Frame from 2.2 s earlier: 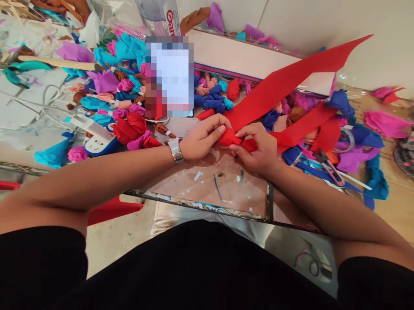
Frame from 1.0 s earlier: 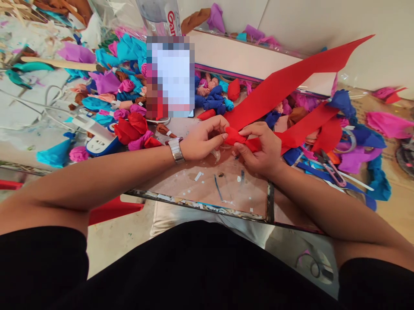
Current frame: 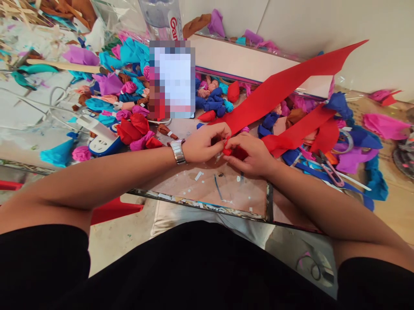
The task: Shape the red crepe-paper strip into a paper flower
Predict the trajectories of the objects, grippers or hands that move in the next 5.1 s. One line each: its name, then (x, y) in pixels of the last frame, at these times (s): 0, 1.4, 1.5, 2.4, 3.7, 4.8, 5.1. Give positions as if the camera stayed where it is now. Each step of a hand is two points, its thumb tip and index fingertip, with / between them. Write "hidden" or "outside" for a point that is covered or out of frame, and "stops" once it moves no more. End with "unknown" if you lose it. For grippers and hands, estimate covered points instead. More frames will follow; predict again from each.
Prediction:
right hand: (223, 159)/(225, 151) (224, 159)/(225, 151) (223, 159)/(225, 151) (225, 157)/(226, 150) (232, 150)/(233, 144) stops

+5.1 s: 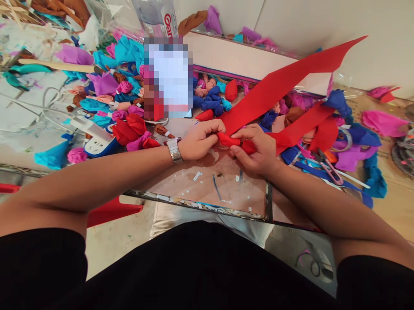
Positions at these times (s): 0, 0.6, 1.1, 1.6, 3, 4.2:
red crepe-paper strip: (226, 139) (224, 141) (223, 145) (223, 146) (223, 150) (226, 146)
left hand: (217, 141)/(220, 140) (216, 141)/(219, 141) (216, 140)/(216, 144) (216, 141)/(217, 146) (217, 146)/(218, 151) (233, 138)/(223, 146)
right hand: (231, 148)/(231, 140) (230, 151)/(231, 142) (228, 152)/(226, 144) (227, 153)/(226, 144) (224, 157)/(222, 147) (225, 152)/(226, 145)

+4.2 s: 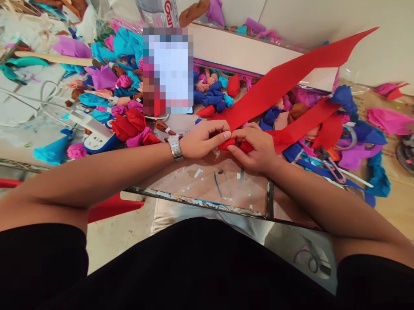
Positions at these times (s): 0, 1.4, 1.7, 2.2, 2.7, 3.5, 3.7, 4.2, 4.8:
red crepe-paper strip: (228, 143) (235, 143) (235, 141) (234, 141) (233, 138) (236, 143) (236, 140) stops
left hand: (235, 134)/(225, 142) (237, 139)/(225, 145) (236, 137)/(226, 144) (237, 140)/(228, 142) (236, 143)/(228, 142) (238, 147)/(222, 146) (237, 142)/(227, 144) (236, 138)/(225, 143) (237, 141)/(228, 143)
right hand: (227, 148)/(227, 142) (227, 148)/(224, 139) (229, 146)/(227, 137) (229, 145)/(227, 134) (230, 145)/(228, 134) (226, 150)/(223, 140) (228, 147)/(225, 134) (231, 144)/(229, 133) (227, 148)/(231, 138)

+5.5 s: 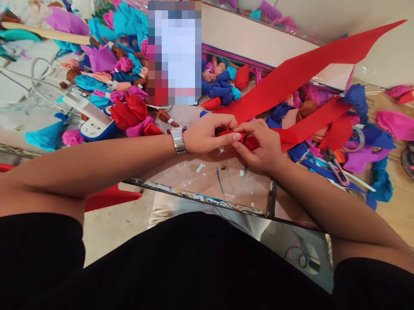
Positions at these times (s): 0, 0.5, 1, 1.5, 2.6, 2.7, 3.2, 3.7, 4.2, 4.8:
red crepe-paper strip: (243, 138) (242, 139) (242, 135) (241, 135) (241, 134) (242, 135) (241, 136) (242, 132) (242, 127) (241, 128)
left hand: (246, 140)/(231, 139) (246, 139)/(229, 141) (244, 136)/(233, 138) (245, 136)/(232, 139) (248, 136)/(230, 140) (247, 135)/(230, 140) (247, 136)/(228, 141) (246, 129)/(232, 137) (241, 119)/(229, 132) (240, 118)/(235, 126)
right hand: (233, 144)/(233, 135) (232, 144)/(232, 131) (233, 142)/(236, 132) (231, 142)/(236, 131) (233, 143)/(237, 131) (234, 143)/(236, 132) (234, 144)/(236, 134) (237, 140)/(240, 130) (248, 135)/(250, 126) (241, 137)/(246, 129)

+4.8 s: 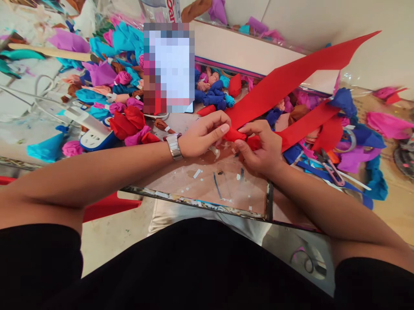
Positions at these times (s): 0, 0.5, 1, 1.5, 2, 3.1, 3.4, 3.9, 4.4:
left hand: (232, 125)/(228, 132) (237, 133)/(227, 140) (236, 137)/(233, 137) (238, 138)/(231, 136) (238, 138)/(230, 137) (235, 135)/(231, 133) (235, 135)/(232, 136) (236, 140)/(233, 139) (236, 135)/(233, 137)
right hand: (235, 143)/(239, 134) (230, 145)/(233, 133) (228, 147)/(231, 132) (227, 146)/(231, 132) (237, 141)/(233, 128) (235, 141)/(233, 128) (233, 142)/(233, 129) stops

